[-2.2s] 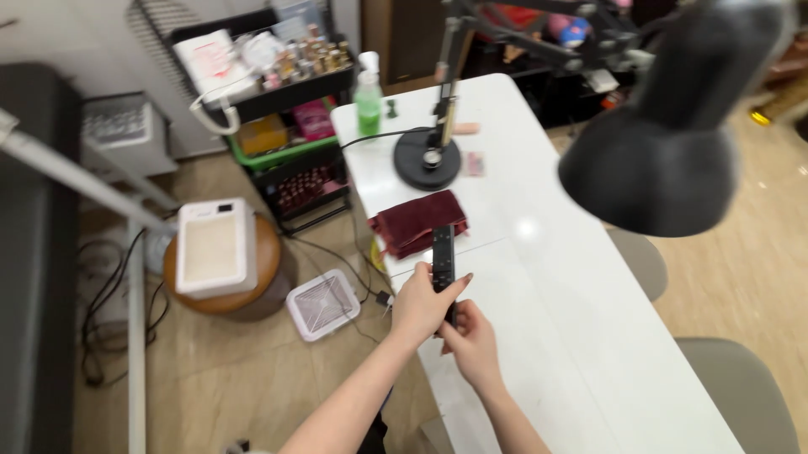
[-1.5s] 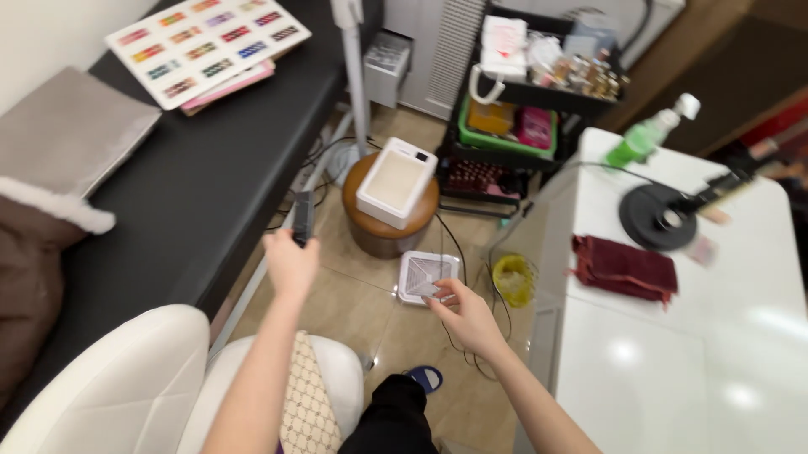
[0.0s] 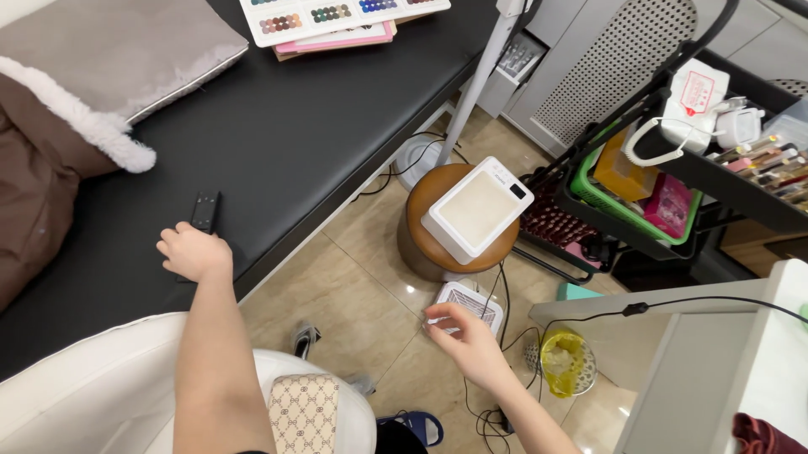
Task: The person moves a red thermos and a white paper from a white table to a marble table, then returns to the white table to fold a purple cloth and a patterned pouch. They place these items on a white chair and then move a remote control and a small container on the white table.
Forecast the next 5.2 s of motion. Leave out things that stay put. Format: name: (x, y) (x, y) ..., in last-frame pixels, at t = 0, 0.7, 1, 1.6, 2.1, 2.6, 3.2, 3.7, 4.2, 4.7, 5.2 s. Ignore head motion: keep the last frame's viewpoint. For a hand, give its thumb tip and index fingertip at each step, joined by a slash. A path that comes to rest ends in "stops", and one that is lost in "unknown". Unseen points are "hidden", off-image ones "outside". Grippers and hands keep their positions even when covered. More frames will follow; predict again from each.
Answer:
black remote control: (202, 230) (187, 247) (187, 247) hidden hidden hidden hidden hidden hidden hidden hidden
left hand: (212, 238)/(192, 236) (334, 255)/(323, 237) (493, 347)/(494, 342) outside outside outside outside outside outside outside outside
right hand: (429, 326)/(424, 318) (454, 360)/(447, 352) outside/(537, 437) outside outside outside outside outside outside outside outside

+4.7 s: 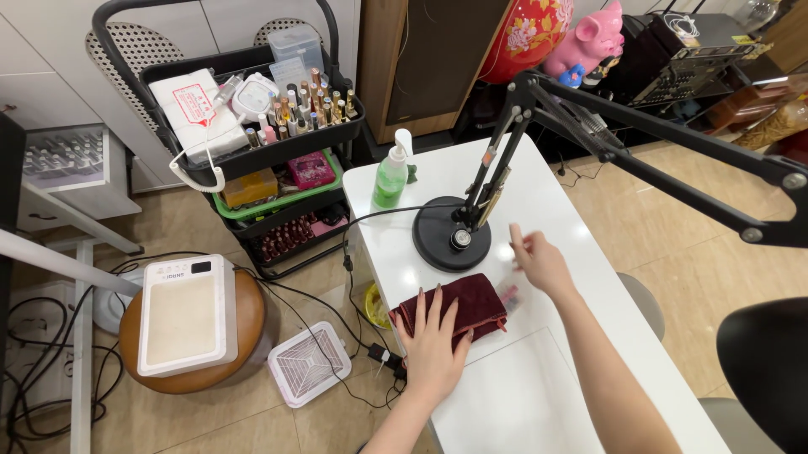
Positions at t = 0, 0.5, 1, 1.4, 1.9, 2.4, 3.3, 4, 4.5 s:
peach tube with silver cap: (516, 238) (442, 305) (388, 319) (357, 344) (341, 352) (353, 284) (394, 231) (393, 240) (391, 232)
small dark green clip: (412, 174) (412, 174) (412, 174) (413, 174) (416, 173) (402, 251) (407, 260) stops
left hand: (468, 331)/(457, 302) (435, 318)/(434, 294) (389, 328)/(382, 312) (353, 358)/(349, 339) (338, 365)/(333, 348) (360, 289)/(354, 281) (397, 236)/(395, 227) (401, 242)/(397, 231) (398, 239)/(394, 224)
right hand: (511, 228)/(519, 251) (434, 306)/(442, 310) (430, 198)/(427, 182) (404, 182)/(408, 163) (415, 176)/(418, 178) (397, 258)/(399, 250) (411, 322)/(428, 288) (514, 312)/(522, 288) (507, 309)/(518, 282)

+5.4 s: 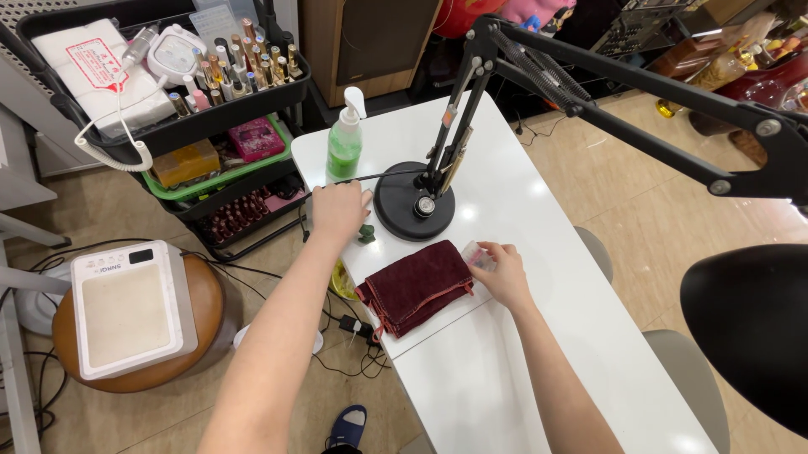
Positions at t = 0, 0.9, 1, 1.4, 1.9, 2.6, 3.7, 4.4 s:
small clear box with pink contents: (478, 257) (487, 263) (496, 272) (541, 358) outside outside hidden outside
left hand: (367, 209)/(353, 199) (349, 205)/(334, 203) (341, 216)/(334, 218) (520, 357)/(507, 352) outside outside outside outside/(539, 438)
right hand: (465, 268)/(480, 247) (472, 268)/(489, 260) (486, 272)/(496, 267) (538, 358)/(536, 341) outside outside outside outside

